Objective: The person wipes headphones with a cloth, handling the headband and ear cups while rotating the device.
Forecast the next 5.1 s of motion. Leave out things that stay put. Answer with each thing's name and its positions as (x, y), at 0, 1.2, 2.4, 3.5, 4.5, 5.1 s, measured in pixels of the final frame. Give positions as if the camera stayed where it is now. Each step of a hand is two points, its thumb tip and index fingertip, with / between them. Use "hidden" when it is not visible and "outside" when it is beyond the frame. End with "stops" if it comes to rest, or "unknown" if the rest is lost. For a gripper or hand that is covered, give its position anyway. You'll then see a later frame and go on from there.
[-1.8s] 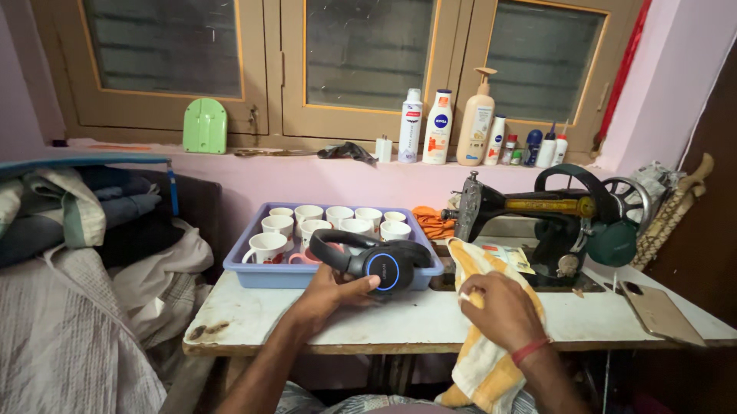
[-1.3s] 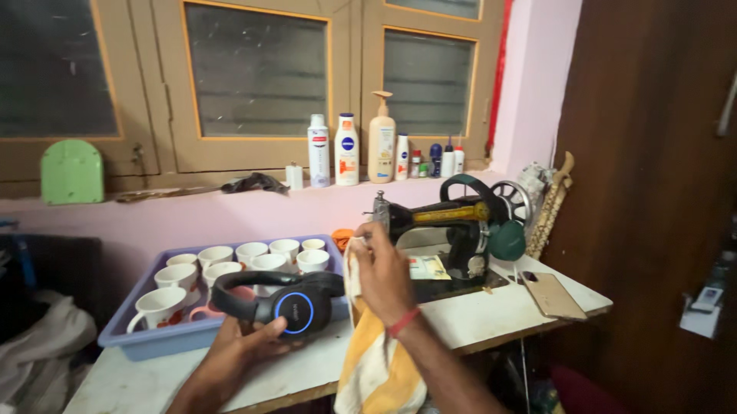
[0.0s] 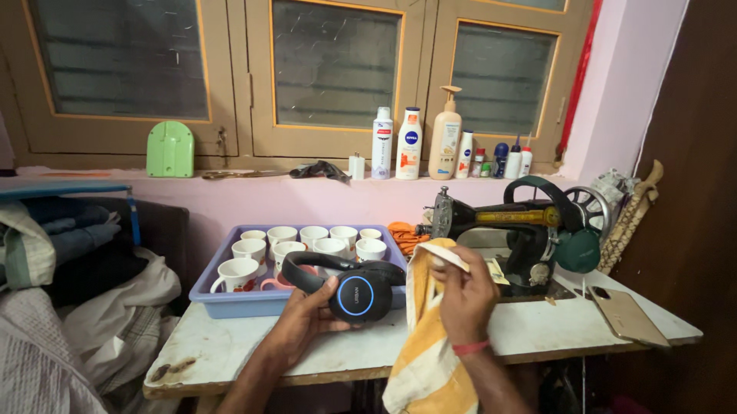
black headphones with glowing rings: (348, 287) (336, 292) (302, 270) (327, 291) (329, 288) (339, 291)
yellow and white striped cloth: (426, 339) (458, 334) (434, 338) (445, 344) stops
left hand: (333, 277)/(342, 278) (332, 282)/(342, 279) (318, 280)/(347, 281) (317, 271)/(347, 296) (301, 267)/(339, 280) (300, 265)/(341, 281)
right hand: (449, 260)/(452, 250) (376, 302)/(375, 275) (342, 325)/(340, 283) (358, 275)/(359, 265) (367, 272)/(359, 266) (380, 262)/(363, 256)

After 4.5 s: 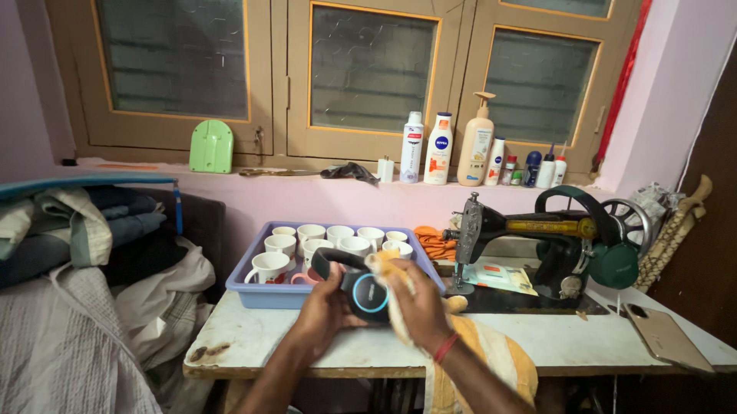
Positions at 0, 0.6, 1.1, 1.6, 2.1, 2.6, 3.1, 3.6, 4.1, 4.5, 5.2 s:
black headphones with glowing rings: (357, 285) (366, 289) (367, 280) (354, 263) (374, 255) (408, 228) (446, 224) (392, 267) (397, 273) (391, 269) (363, 280)
yellow and white striped cloth: (474, 347) (472, 346) (439, 350) (422, 337) (419, 337) (421, 309) (414, 320) (423, 318) (432, 319) (415, 325) (404, 330)
left hand: (332, 262)/(366, 278) (331, 260)/(369, 279) (340, 259)/(350, 270) (370, 267)/(350, 265) (389, 275)/(368, 241) (409, 284)/(374, 225) (398, 284)/(382, 240) (406, 306)/(388, 250) (400, 321)/(387, 259) (406, 298)/(396, 252) (376, 279)/(367, 266)
right hand: (395, 271)/(387, 265) (408, 263)/(391, 257) (406, 280)/(398, 257) (391, 311)/(394, 280) (395, 259)/(384, 244) (452, 221)/(428, 216) (407, 239)/(406, 228) (427, 230)/(417, 231) (463, 219)/(446, 222) (428, 227)/(412, 230) (416, 229)/(403, 236)

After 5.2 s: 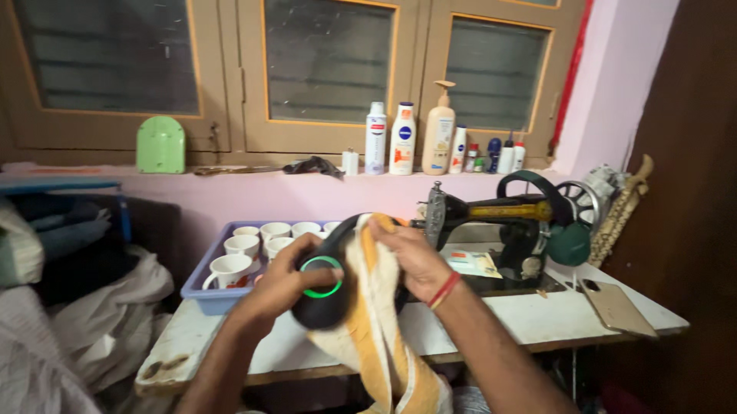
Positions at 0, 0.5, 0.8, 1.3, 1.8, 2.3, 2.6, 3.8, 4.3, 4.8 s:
black headphones with glowing rings: (327, 276) (314, 288) (333, 299) (331, 300) (333, 300) (341, 302) (356, 297) (322, 280) (324, 263) (319, 269)
yellow and white striped cloth: (373, 322) (394, 302) (450, 297) (455, 342) (456, 338) (455, 345) (442, 347) (372, 307) (359, 312) (359, 295)
left hand: (340, 274)/(332, 262) (304, 252)/(312, 260) (295, 244)/(308, 259) (292, 245)/(293, 248) (301, 252)/(291, 241) (337, 288)/(335, 286) (350, 281)/(367, 266) (366, 309)/(341, 233) (356, 294)/(329, 231) (361, 299)/(320, 237)
right hand: (379, 221)/(367, 228) (398, 219)/(391, 212) (493, 162)/(501, 156) (406, 252)/(418, 235) (385, 285)/(398, 262) (371, 284)/(376, 265) (387, 262)/(393, 250) (354, 280)/(371, 226) (346, 322)/(330, 290) (356, 304)/(348, 274)

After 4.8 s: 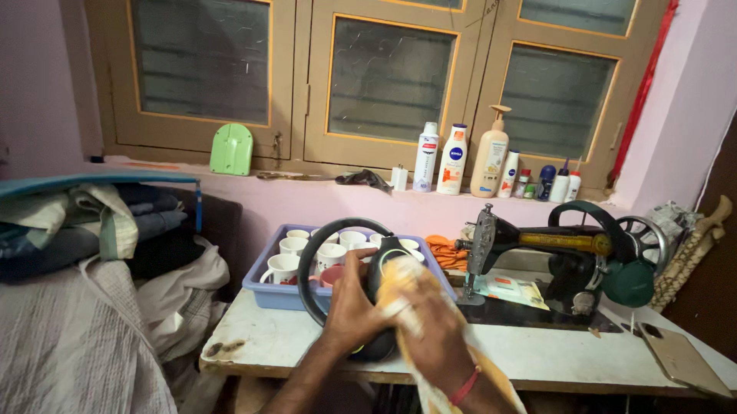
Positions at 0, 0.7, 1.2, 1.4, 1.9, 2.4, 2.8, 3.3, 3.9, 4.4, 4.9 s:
black headphones with glowing rings: (373, 278) (378, 287) (372, 283) (376, 283) (378, 284) (375, 279) (378, 273) (385, 287) (382, 282) (418, 301) (414, 301)
yellow and white striped cloth: (409, 308) (426, 316) (411, 314) (412, 321) (421, 316) (411, 315) (410, 327) (441, 330) (419, 305) (459, 343) (457, 331)
left hand: (411, 312)/(377, 248) (406, 317)/(380, 255) (405, 313)/(379, 249) (410, 312)/(379, 248) (406, 318)/(378, 249) (408, 314)/(378, 245) (411, 306)/(382, 243) (412, 319)/(382, 251) (416, 308)/(382, 251) (433, 342)/(432, 275) (421, 332)/(417, 254)
right hand: (404, 317)/(400, 287) (430, 306)/(424, 275) (413, 307)/(404, 279) (412, 322)/(404, 294) (418, 309)/(417, 281) (409, 318)/(402, 289) (410, 328)/(395, 303) (442, 265)/(423, 263) (408, 303)/(400, 272) (456, 247)/(447, 236) (460, 239)/(448, 232)

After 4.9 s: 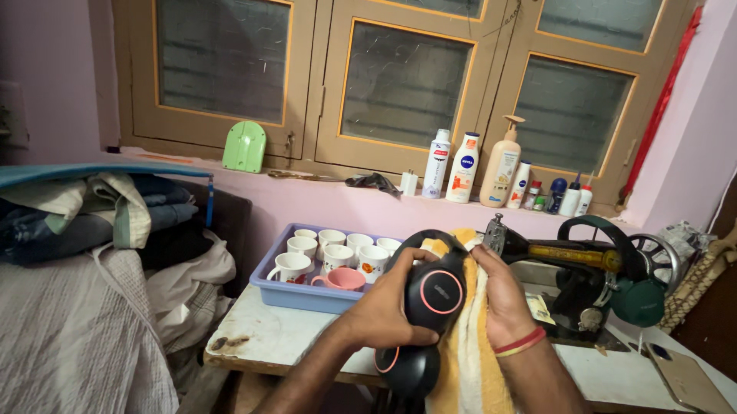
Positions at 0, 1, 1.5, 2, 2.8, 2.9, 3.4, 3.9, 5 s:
black headphones with glowing rings: (426, 306) (413, 315) (383, 341) (370, 347) (379, 302) (374, 297) (378, 332) (362, 323) hidden
yellow and white striped cloth: (468, 339) (523, 306) (455, 332) (452, 344) (439, 328) (439, 324) (439, 338) (417, 321) (397, 299)
left hand: (434, 338)/(432, 259) (418, 298)/(414, 284) (411, 293)/(409, 269) (434, 272)/(419, 285) (361, 230)/(383, 252) (355, 227)/(377, 252) (395, 240)/(386, 270) (371, 215)/(362, 257) (331, 213)/(362, 240)
right hand: (474, 246)/(462, 238) (563, 198)/(524, 190) (442, 263)/(420, 283) (446, 250)/(427, 278) (413, 224)/(411, 260) (424, 228)/(406, 258) (409, 235)/(415, 266) (427, 242)/(398, 264) (413, 243)/(427, 270)

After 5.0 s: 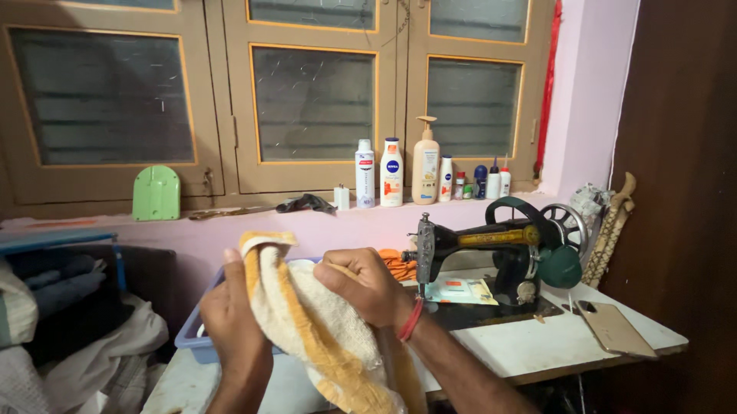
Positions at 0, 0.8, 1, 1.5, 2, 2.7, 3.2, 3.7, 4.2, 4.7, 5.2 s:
black headphones with glowing rings: hidden hidden hidden hidden hidden hidden (289, 315) (317, 329) (314, 331) (321, 334) (312, 343)
yellow and white striped cloth: (317, 328) (271, 254) (283, 251) (309, 309) (317, 314) (319, 324) (352, 323) (416, 300) (405, 354) (396, 341) (354, 357)
left hand: (230, 255)/(274, 274) (307, 245)/(306, 274) (306, 245)/(305, 272) (253, 257)/(277, 276) (238, 253)/(273, 271) (292, 251)/(292, 279) (253, 248)/(269, 275) (245, 245)/(264, 274) (253, 241)/(259, 266) (282, 251)/(272, 270) (299, 255)/(284, 271)
right hand: (322, 268)/(344, 290) (286, 277)/(295, 288) (296, 274)/(306, 285) (313, 271)/(331, 294) (340, 257)/(326, 282) (323, 261)/(320, 271) (374, 239)/(356, 251) (436, 206)/(404, 213) (346, 260)/(358, 291) (363, 254)/(343, 270) (338, 277)/(330, 296)

